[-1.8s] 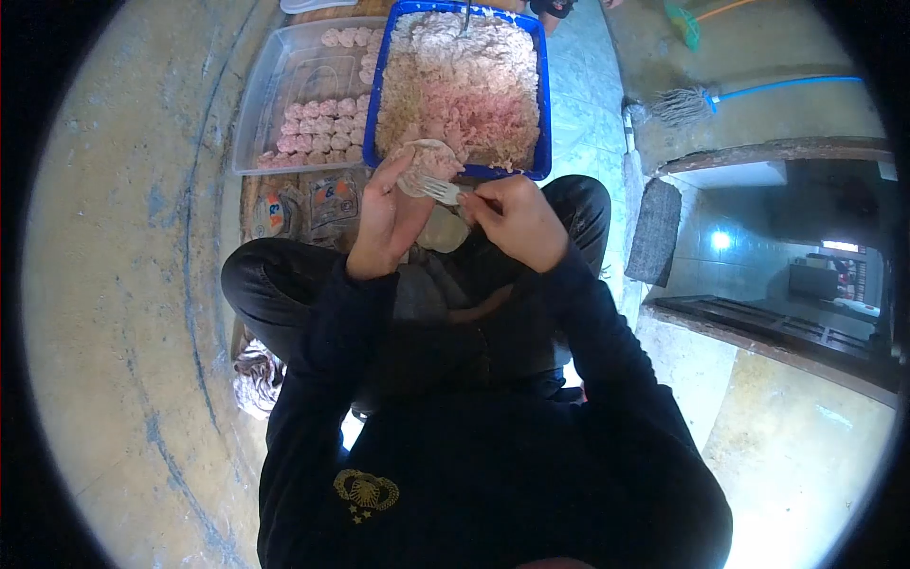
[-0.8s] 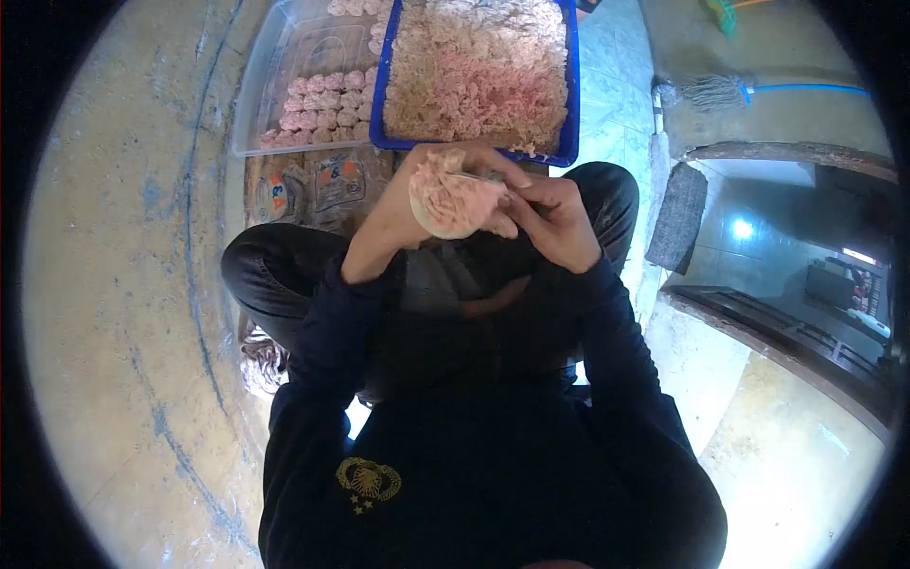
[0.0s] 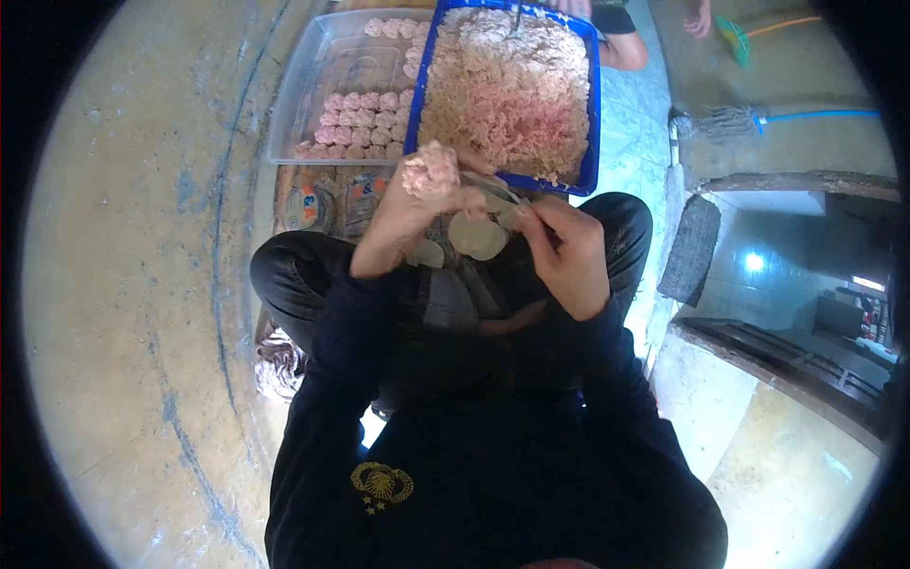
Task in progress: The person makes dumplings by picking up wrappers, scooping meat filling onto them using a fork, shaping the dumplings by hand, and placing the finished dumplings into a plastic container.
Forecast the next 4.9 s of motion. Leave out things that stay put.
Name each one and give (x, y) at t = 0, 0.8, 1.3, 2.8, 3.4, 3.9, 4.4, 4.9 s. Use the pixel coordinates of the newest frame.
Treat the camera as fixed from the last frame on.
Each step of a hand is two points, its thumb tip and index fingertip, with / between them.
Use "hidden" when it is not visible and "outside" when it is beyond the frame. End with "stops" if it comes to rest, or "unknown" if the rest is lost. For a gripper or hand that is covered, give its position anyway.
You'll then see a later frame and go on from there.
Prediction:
metal fork: (512, 209) (491, 222) (497, 231) (530, 218) (522, 216) (518, 228) (523, 212) (507, 222)
dumpling with pink meat filling: (429, 172) (438, 189) (443, 201) (455, 200) (455, 200) (455, 207) (466, 203) (464, 214)
left hand: (484, 224)/(496, 179) (500, 229)/(465, 192) (479, 240)/(490, 210) (503, 234)/(504, 173) (499, 229)/(481, 206) (490, 233)/(477, 211) (507, 229)/(507, 174) (506, 252)/(494, 226)
right hand: (518, 219)/(523, 219) (498, 246)/(499, 245) (519, 238)/(522, 236) (544, 233)/(538, 216) (534, 228)/(539, 218) (529, 235)/(535, 225) (537, 221)/(536, 208) (523, 238)/(525, 223)

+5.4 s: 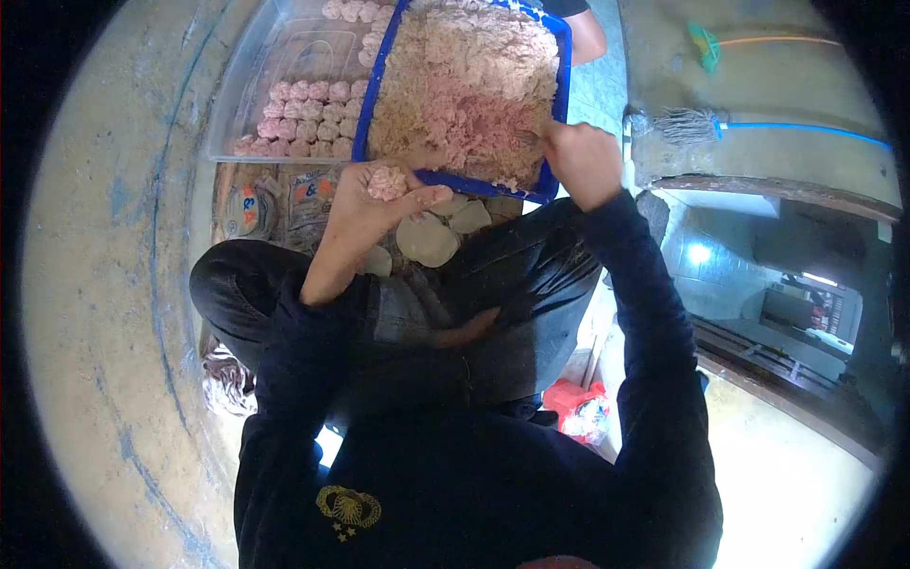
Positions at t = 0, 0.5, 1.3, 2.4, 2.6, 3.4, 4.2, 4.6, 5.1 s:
metal fork: (542, 139) (545, 172) (495, 252) (534, 252) stops
dumpling with pink meat filling: (385, 182) (417, 192) (427, 240) (242, 92) hidden hidden hidden hidden (233, 97)
left hand: (436, 197)/(435, 177) (459, 210)/(453, 173) (470, 266)/(451, 246) (244, 107)/(260, 88) (246, 118)/(253, 112) (249, 139)/(258, 120) (244, 137)/(237, 140) (250, 140)/(241, 134) (220, 89)/(250, 78)
right hand: (543, 135)/(551, 134) (556, 178)/(556, 176) (508, 261)/(513, 252) (542, 258)/(540, 258) stops

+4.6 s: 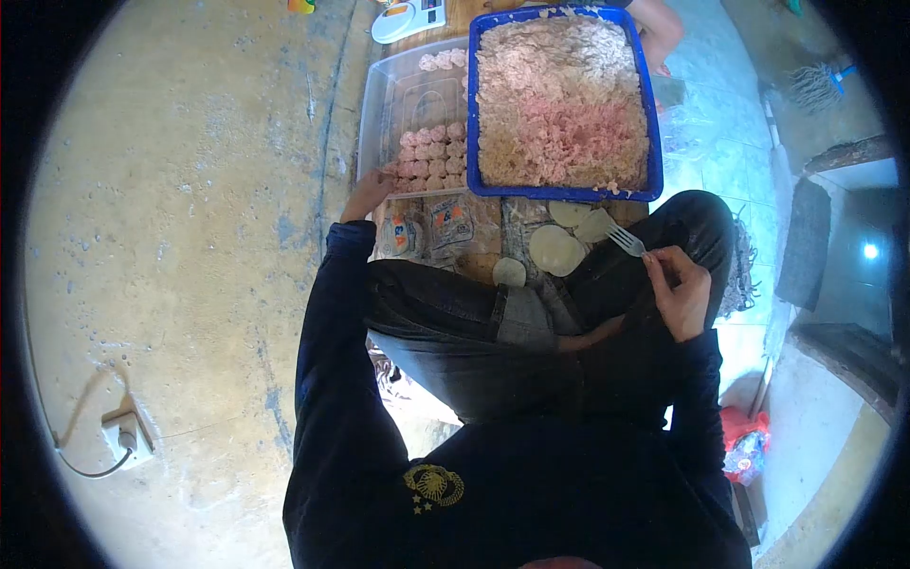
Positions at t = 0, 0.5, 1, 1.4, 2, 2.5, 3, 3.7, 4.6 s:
metal fork: (644, 255) (645, 253) (645, 252) (646, 251) (645, 251) (646, 255) (646, 254) (691, 215) (654, 180)
dumpling with pink meat filling: hidden (362, 153) (356, 154) (354, 148) (389, 173) hidden hidden hidden hidden
left hand: (392, 181)/(386, 177) (349, 150)/(372, 136) (387, 149)/(378, 151) (386, 141)/(377, 148) (383, 174)/(375, 170) (389, 186)/(378, 181) (389, 186)/(381, 176) (395, 176)/(385, 179) (395, 168)/(384, 167)
right hand: (648, 256)/(653, 256) (649, 256)/(653, 257) (646, 253)/(651, 255) (646, 250)/(650, 254) (648, 252)/(652, 256) (650, 254)/(654, 258) (648, 254)/(652, 258) (696, 222)/(687, 213) unknown

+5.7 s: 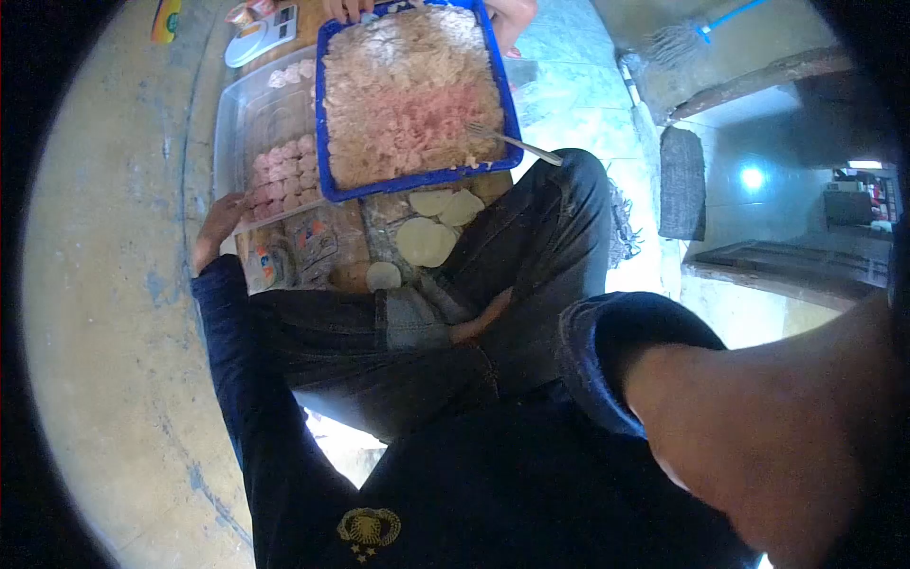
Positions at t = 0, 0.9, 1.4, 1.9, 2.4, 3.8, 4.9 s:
right hand: (825, 505)/(786, 509) (805, 527)/(772, 525) (799, 539)/(770, 536) unknown

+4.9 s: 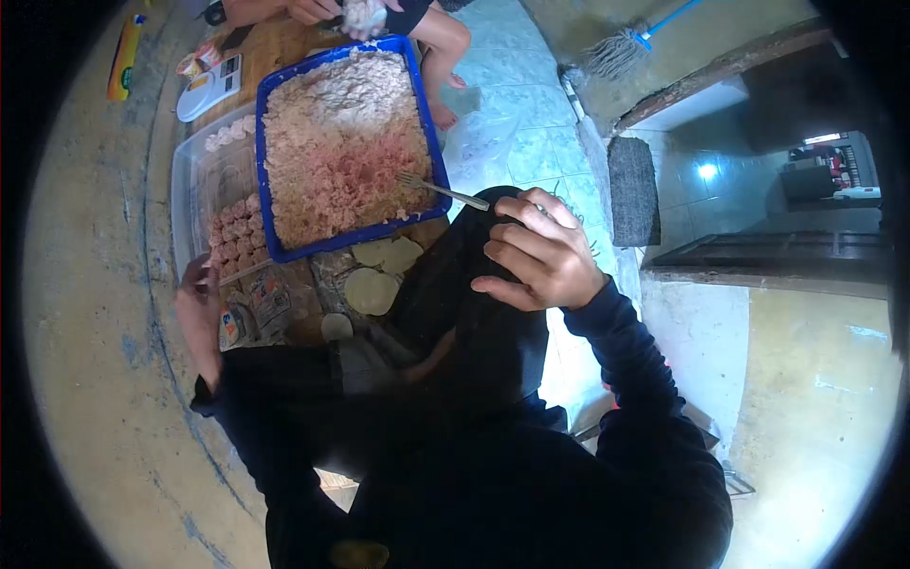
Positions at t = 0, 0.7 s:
left hand: (214, 263)/(205, 255) (372, 298)/(372, 274)
right hand: (477, 284)/(498, 252) (536, 155)/(523, 199)

